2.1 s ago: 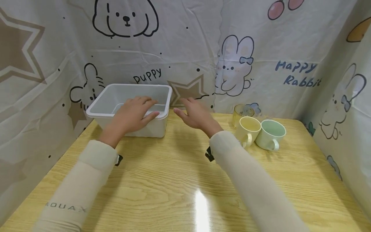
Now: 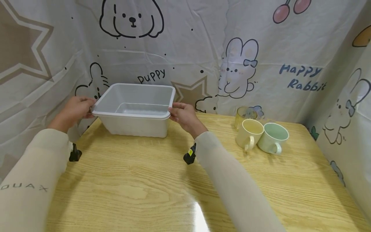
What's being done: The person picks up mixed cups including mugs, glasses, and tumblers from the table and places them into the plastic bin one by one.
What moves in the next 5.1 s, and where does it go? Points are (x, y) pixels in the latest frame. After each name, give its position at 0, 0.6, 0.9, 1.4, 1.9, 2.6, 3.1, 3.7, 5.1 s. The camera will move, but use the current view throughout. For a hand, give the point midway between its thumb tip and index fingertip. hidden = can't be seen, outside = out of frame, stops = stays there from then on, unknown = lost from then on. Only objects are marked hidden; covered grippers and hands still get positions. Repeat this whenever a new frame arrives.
white plastic bin: (136, 110) (135, 110) (136, 110) (140, 110) (144, 111) (155, 111) (164, 111) (172, 111) (191, 112)
left hand: (98, 101) (100, 104) (101, 104) (106, 104) (111, 104) (121, 105) (130, 105) (138, 105) (155, 104)
right hand: (170, 106) (170, 107) (170, 106) (175, 106) (180, 107) (189, 108) (198, 108) (206, 109) (224, 111)

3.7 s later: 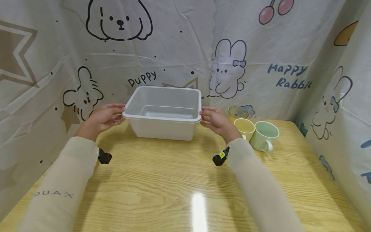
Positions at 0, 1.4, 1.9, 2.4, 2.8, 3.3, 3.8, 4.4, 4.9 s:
white plastic bin: (163, 113) (182, 113) (186, 114) (189, 114) (192, 115) (195, 116) (196, 117) (196, 120) (196, 122)
left hand: (129, 108) (147, 107) (151, 107) (154, 107) (157, 108) (159, 109) (159, 111) (158, 114) (157, 116)
right hand: (198, 110) (216, 111) (220, 112) (223, 112) (227, 113) (229, 114) (232, 117) (233, 119) (233, 121)

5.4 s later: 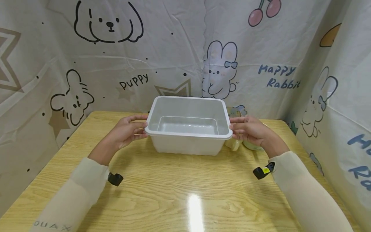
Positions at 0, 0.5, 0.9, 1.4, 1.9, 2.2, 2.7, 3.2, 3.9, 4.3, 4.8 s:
white plastic bin: (188, 126) (188, 129) (186, 132) (186, 136) (187, 140) (186, 141) (187, 144) stops
left hand: (149, 121) (147, 124) (145, 129) (144, 133) (143, 137) (142, 139) (141, 143) (141, 144) (138, 136) (140, 128) (146, 119)
right hand: (226, 124) (227, 126) (227, 131) (228, 136) (230, 140) (230, 143) (232, 147) (233, 146) (242, 141) (252, 138) (263, 138)

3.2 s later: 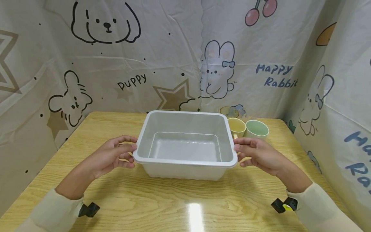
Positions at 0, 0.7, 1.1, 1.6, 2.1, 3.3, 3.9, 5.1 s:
left hand: (139, 144) (136, 136) (138, 128) (144, 119) (149, 115) stops
right hand: (231, 145) (240, 140) (250, 137) (261, 137) (261, 141) (253, 143) (254, 141) (270, 136)

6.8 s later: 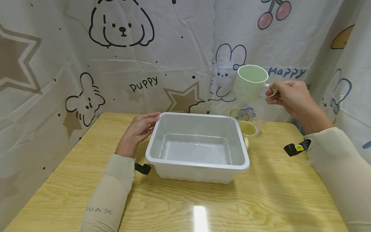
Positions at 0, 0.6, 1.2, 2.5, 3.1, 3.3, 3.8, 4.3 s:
light green mug: (250, 83) (224, 82) (204, 84) (178, 109) (175, 122) (175, 125) (175, 132) (177, 138)
right hand: (265, 89) (240, 86) (220, 88) (196, 108) (194, 118) (194, 120) (191, 128) (191, 135)

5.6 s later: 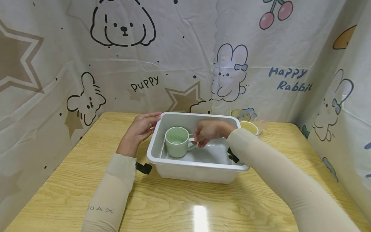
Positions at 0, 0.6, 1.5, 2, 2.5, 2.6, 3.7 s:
right hand: (195, 142) (195, 138) (195, 121) (202, 112) (213, 110) (216, 110) (249, 129)

